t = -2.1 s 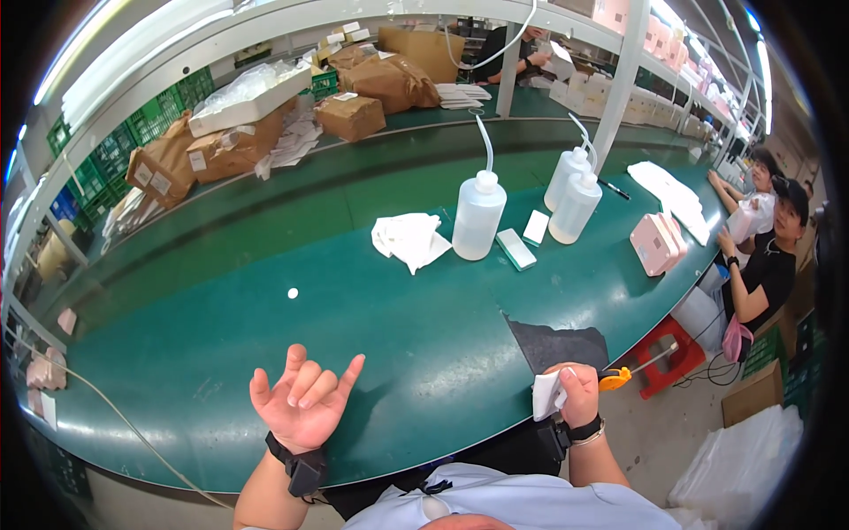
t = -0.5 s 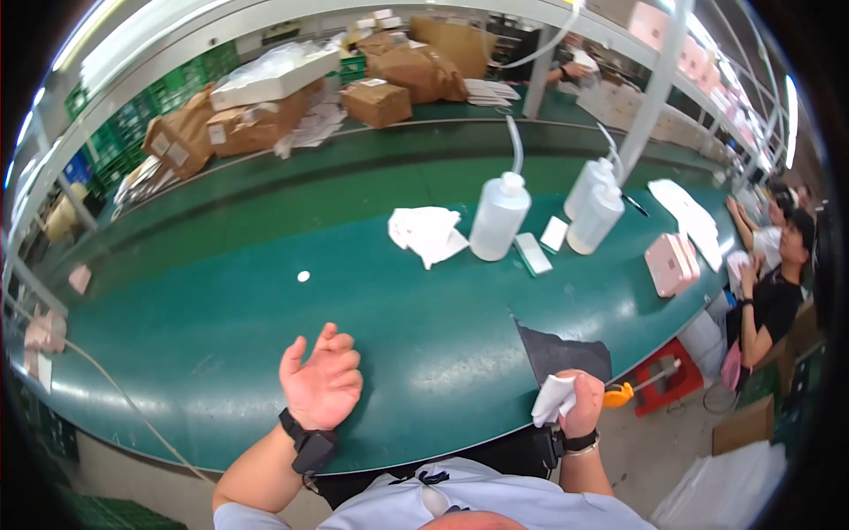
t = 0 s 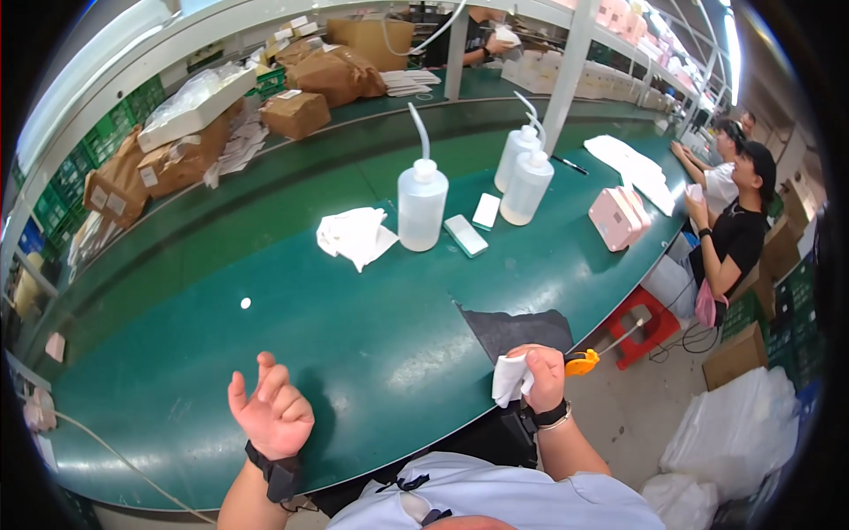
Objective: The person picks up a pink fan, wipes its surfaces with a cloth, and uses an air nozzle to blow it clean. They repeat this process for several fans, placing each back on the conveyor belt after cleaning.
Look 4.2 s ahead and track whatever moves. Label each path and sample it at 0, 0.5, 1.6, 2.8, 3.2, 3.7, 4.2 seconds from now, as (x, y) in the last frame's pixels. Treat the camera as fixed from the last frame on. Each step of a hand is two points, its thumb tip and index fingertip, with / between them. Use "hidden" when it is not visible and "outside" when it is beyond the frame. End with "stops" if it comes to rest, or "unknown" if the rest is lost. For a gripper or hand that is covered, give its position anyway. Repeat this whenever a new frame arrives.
white wiping cloth: (511, 379) (509, 379) (511, 381) (506, 381) (513, 376) (519, 368) (525, 359)
left hand: (235, 375)/(261, 358) (236, 372)/(259, 357) (222, 375)/(246, 360) (231, 366)/(254, 354) (233, 363)/(258, 347) (239, 358)/(262, 346) (253, 350)/(275, 339)
right hand: (530, 354)/(510, 361) (529, 355)/(508, 362) (523, 358)/(505, 364) (520, 357)/(503, 364) (532, 347)/(511, 355) (543, 344)/(523, 351) (545, 339)/(524, 345)

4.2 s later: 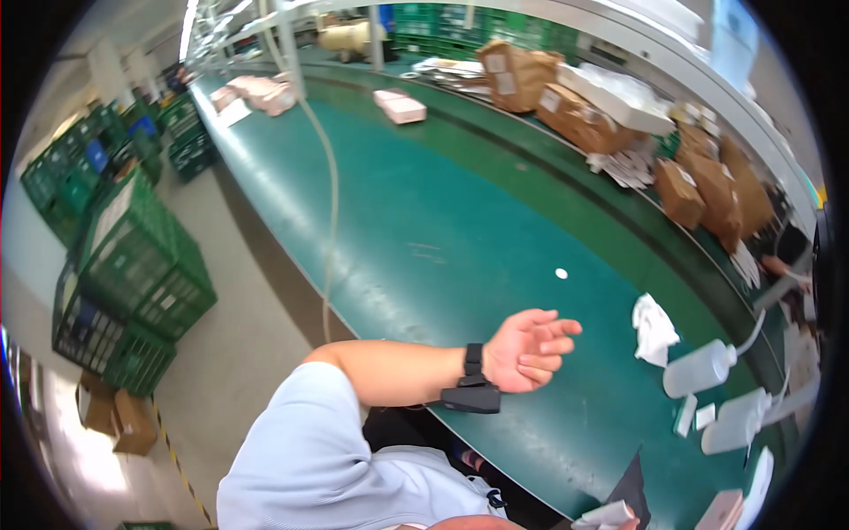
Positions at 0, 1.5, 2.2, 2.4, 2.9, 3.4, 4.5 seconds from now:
white wiping cloth: (604, 517) (597, 516) (597, 512) (597, 512) (596, 509) (599, 503) (597, 469)
pink square fan: (406, 110) (406, 110) (438, 126) (442, 128) (553, 347) (554, 424) (505, 448)
left hand: (553, 312)/(577, 329) (547, 283)/(535, 264) (458, 144)/(465, 133) (462, 145)/(469, 135) (497, 335)/(533, 277) (505, 410)/(565, 375) (521, 398)/(548, 401)
right hand: (627, 522)/(613, 510) (621, 511)/(614, 504) (641, 501)/(604, 512) (643, 502)/(605, 509) (621, 504)/(616, 496) (618, 498)/(617, 486) (609, 481)/(611, 441)

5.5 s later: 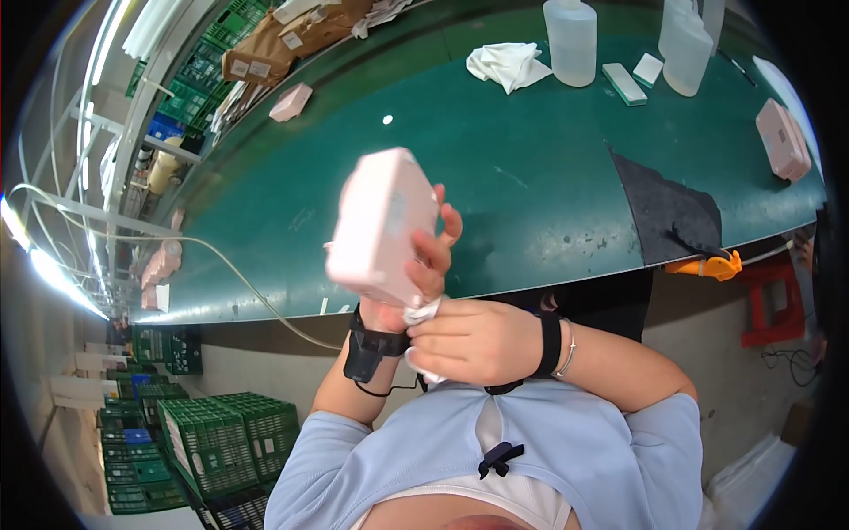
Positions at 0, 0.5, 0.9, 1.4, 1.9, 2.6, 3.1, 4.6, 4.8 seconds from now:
white wiping cloth: (423, 331) (503, 187) (426, 227) (508, 275) (571, 275) (793, 221) (790, 215) (553, 277) (568, 267)
pink square fan: (385, 227) (390, 246) (394, 250) (430, 213) (523, 170) (784, 148) (763, 133) stops
pink square fan: (291, 102) (291, 102) (291, 102) (291, 102) (291, 102) (291, 102) (291, 102) (417, 227) (411, 232)
left hand: (380, 217)/(443, 197) (410, 233)/(457, 221) (396, 234)/(437, 213) (379, 206)/(420, 185) (466, 212)/(438, 158) (405, 222)/(394, 183) (391, 156)/(376, 135) (395, 259)/(402, 194) (386, 266)/(382, 188)
right hand: (434, 368)/(412, 353) (515, 187)/(507, 149) (426, 369)/(399, 265) (503, 290)/(488, 264) (576, 213)/(545, 214) (804, 181)/(787, 180) (793, 179)/(782, 168) (569, 278)/(550, 256) (581, 271)/(565, 247)

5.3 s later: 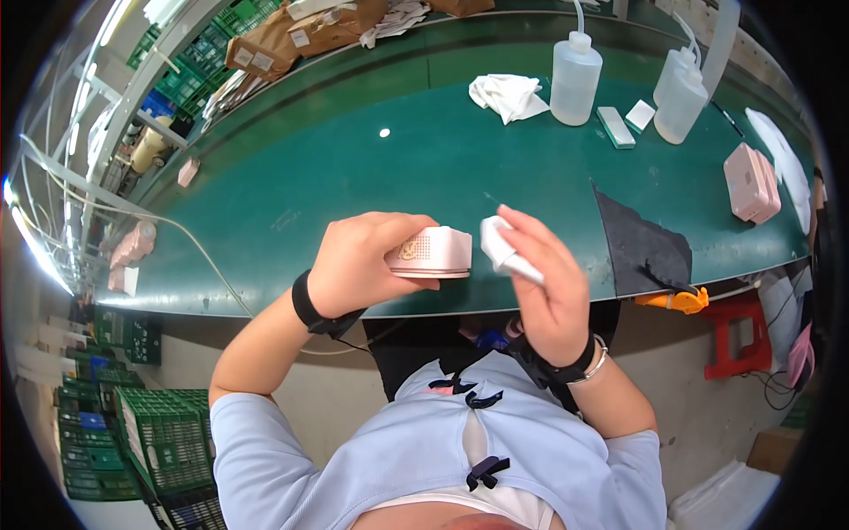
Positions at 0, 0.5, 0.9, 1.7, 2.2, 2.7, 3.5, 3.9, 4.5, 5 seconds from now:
white wiping cloth: (504, 248) (508, 279) (491, 279) (468, 259) (403, 293) (447, 245) (456, 301) (475, 246) (457, 237) (496, 247)
pink square fan: (424, 252) (428, 275) (431, 263) (424, 284) (438, 326) (428, 321) (375, 255) (419, 298) (413, 274) (397, 252)
left hand: (432, 278)/(436, 229) (435, 295)/(430, 248) (442, 280)/(430, 235) (445, 299)/(421, 245) (428, 339)/(426, 265) (374, 262)/(432, 238) (387, 230)/(442, 223) (418, 268)/(475, 282) (338, 262)/(420, 232) (337, 243)/(427, 208)
right hand: (513, 270)/(500, 234) (506, 305)/(491, 272) (487, 308)/(467, 274) (482, 299)/(458, 255) (473, 303)/(427, 269) (507, 251)/(460, 233) (479, 321)/(461, 308) (469, 260)/(452, 236) (450, 306)/(460, 241) (521, 282)/(509, 273)

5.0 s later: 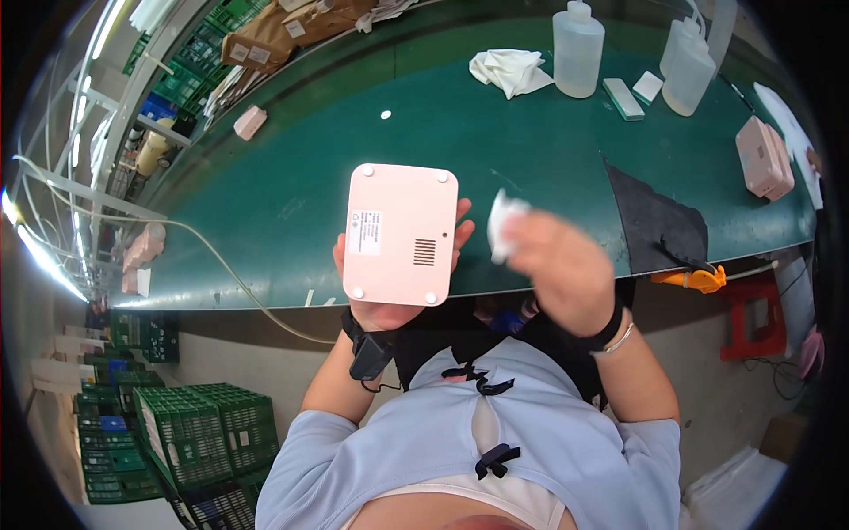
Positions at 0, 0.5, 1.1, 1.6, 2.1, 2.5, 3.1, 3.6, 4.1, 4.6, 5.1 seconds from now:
white wiping cloth: (504, 225) (546, 166) stops
pink square fan: (401, 235) (375, 226) (297, 322) (308, 391) (305, 325) (420, 230) (485, 211) (533, 238) hidden (777, 173) (794, 164)
orange air nozzle gun: (698, 280) (698, 280) (488, 368) (435, 374) (519, 351) (701, 298) (696, 281) stops
left hand: (338, 229)/(429, 188) (345, 224)/(419, 203) (315, 384)/(268, 319) (305, 438)/(290, 386) (306, 367)/(236, 342) (402, 291)/(349, 210) (427, 209)/(522, 205) (514, 272)/(577, 240) (414, 278)/(442, 230) (295, 295)/(304, 260) (371, 196)/(357, 177)
right hand: (529, 260)/(515, 250) (670, 291)/(666, 285) (498, 376)/(510, 338) (450, 378)/(474, 352) (525, 344)/(523, 320) (686, 287)/(684, 274) (564, 337)/(583, 290) (577, 329)/(611, 277) unknown

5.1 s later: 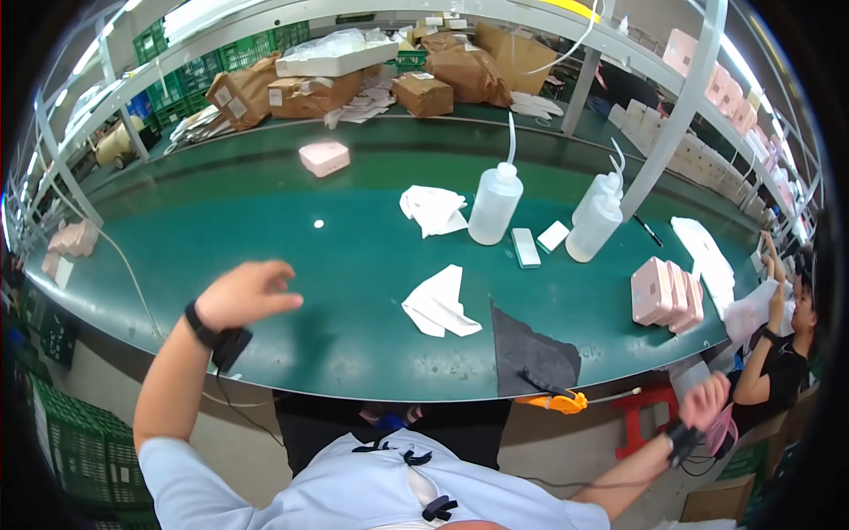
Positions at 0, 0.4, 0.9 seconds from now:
pink square fan: (324, 158) (354, 153) (342, 138)
left hand: (294, 295)/(287, 273) (352, 168)/(347, 147) (345, 157)/(350, 126)
right hand: (728, 382)/(723, 391) outside/(604, 520) (470, 358)/(484, 333)

